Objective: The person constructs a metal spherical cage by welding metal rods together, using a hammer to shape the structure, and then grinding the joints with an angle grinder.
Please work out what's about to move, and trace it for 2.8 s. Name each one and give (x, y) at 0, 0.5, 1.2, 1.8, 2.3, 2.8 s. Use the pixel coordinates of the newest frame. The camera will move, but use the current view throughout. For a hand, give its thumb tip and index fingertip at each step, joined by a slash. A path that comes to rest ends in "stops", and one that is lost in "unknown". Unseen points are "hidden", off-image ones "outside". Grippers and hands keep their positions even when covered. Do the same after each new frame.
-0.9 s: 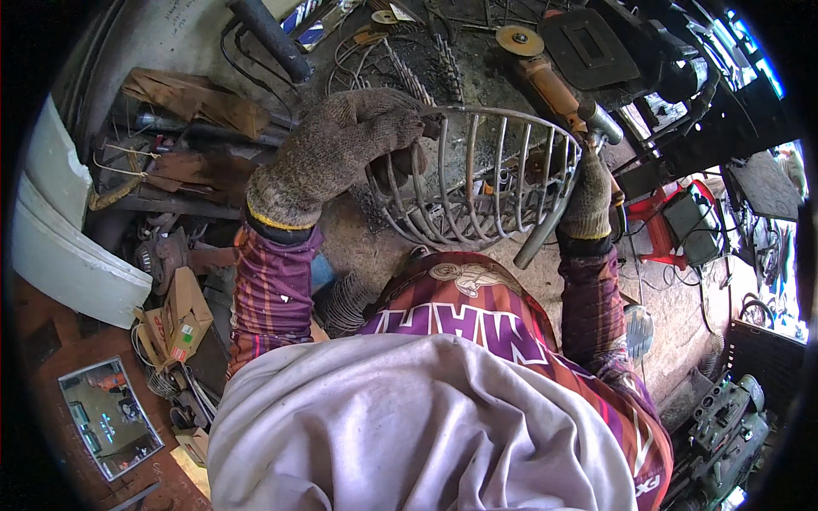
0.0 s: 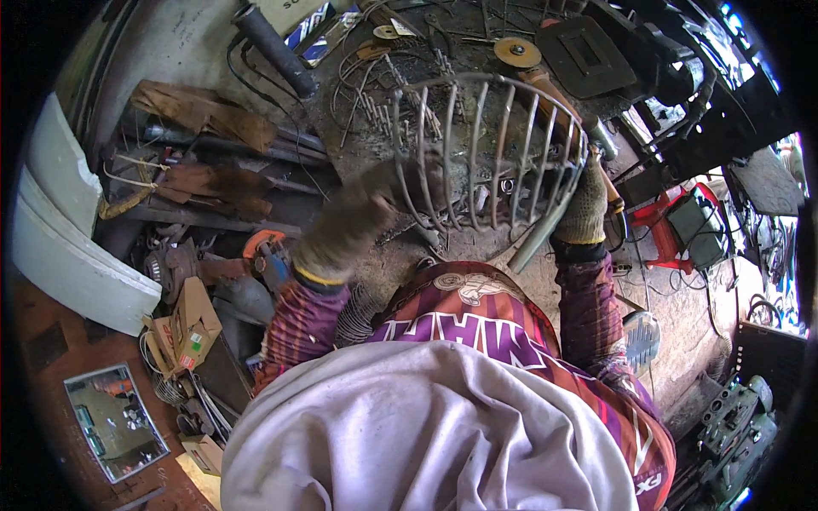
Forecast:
spherical metal rod cage: (488, 156) (419, 122) (394, 136) (388, 133) (397, 139) (398, 126)
metal-handled hammer: (564, 201) (562, 191) (517, 145) (509, 152) stops
left hand: (413, 208)/(423, 163) (319, 138)/(354, 123) (319, 144)/(315, 122) (320, 88)/(337, 90) (341, 82)/(351, 92) (341, 69)/(347, 64)
right hand: (590, 152)/(569, 138) (577, 144)/(555, 131) (507, 137)/(513, 124) (489, 173)/(493, 154) (440, 208)/(438, 189) (423, 213)/(421, 201)

